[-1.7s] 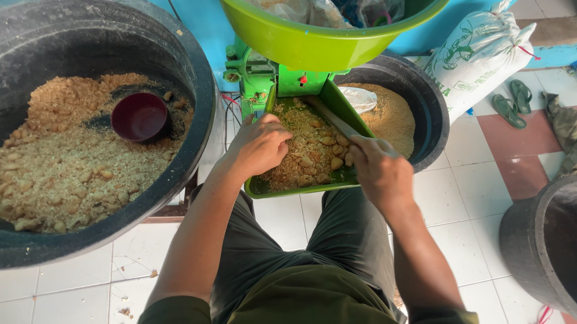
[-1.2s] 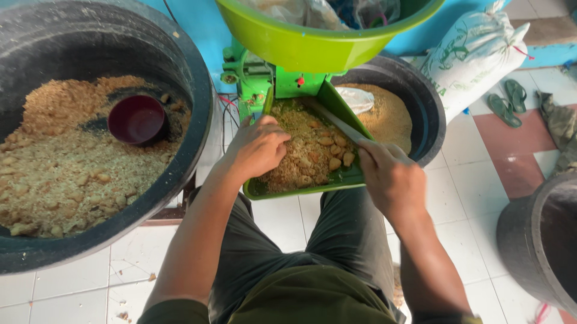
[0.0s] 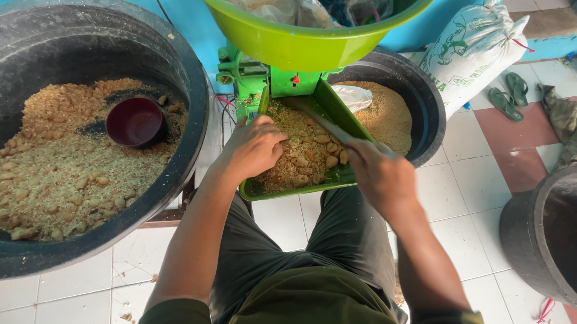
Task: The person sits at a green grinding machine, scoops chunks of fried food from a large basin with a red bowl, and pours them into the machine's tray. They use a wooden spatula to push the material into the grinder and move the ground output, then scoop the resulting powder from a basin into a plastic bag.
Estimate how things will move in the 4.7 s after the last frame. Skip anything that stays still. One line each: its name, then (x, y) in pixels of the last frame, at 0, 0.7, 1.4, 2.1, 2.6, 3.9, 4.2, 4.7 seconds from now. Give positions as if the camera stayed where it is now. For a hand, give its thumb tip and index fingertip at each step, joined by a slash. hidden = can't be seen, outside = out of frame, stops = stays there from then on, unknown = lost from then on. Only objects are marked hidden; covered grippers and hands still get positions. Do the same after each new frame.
long wooden spatula: (335, 131) (356, 131) (346, 150) (341, 133) (339, 149) (380, 146) (369, 143) (354, 135)
left hand: (276, 147)/(283, 140) (278, 145)/(285, 138) (280, 147)/(286, 142) (279, 147)/(285, 143) (281, 148)/(285, 144) (293, 165)/(293, 156) (293, 158)/(289, 152) (290, 151)/(288, 145)
right hand: (351, 149)/(352, 140) (387, 156)/(389, 146) (381, 171)/(381, 161) (355, 155)/(358, 145) (377, 180)/(374, 165) (415, 165)/(425, 162) (392, 158)/(404, 161) (382, 156)/(396, 158)

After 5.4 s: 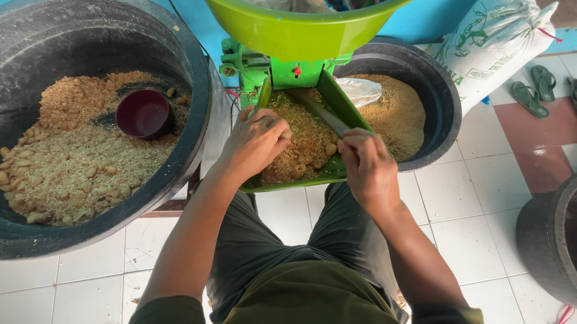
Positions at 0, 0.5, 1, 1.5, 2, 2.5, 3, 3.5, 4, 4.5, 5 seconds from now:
long wooden spatula: (332, 121) (399, 159) (359, 125) (363, 114) (378, 134) (335, 123) (323, 119) (434, 178) (355, 129) (411, 148) (421, 127)
left hand: (287, 142)/(282, 137) (303, 119)/(294, 119) (292, 135)/(291, 129) (289, 136)/(290, 129) (292, 136)/(286, 133) (293, 134)/(285, 135) (290, 135)/(282, 141) (299, 149)/(299, 144) (293, 142)/(292, 138) (292, 117)/(304, 103) (348, 90)/(352, 92)
right hand: (348, 145)/(357, 142) (458, 177)/(473, 176) (392, 148)/(406, 152) (394, 121)/(413, 127) (416, 152)/(434, 154) (352, 143)/(361, 142) (336, 145)/(344, 143) (474, 184)/(491, 180) (390, 153)/(403, 153) (505, 180)/(509, 186) (465, 137)/(464, 139)

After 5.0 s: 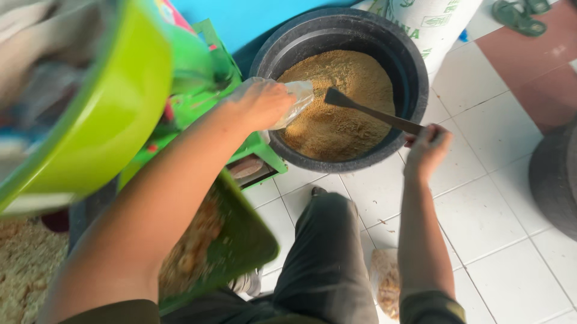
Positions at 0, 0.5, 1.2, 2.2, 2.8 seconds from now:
long wooden spatula: (379, 115) (326, 108) (332, 102) (317, 107) (310, 108)
left hand: (275, 106)/(282, 105) (274, 101)/(280, 100) (277, 98)/(284, 95) (290, 100)/(294, 100) (287, 105)/(292, 107)
right hand: (432, 114)/(432, 116) (353, 85)/(350, 87) (347, 86)/(346, 88) (323, 91)/(321, 93) (318, 97)/(315, 100)

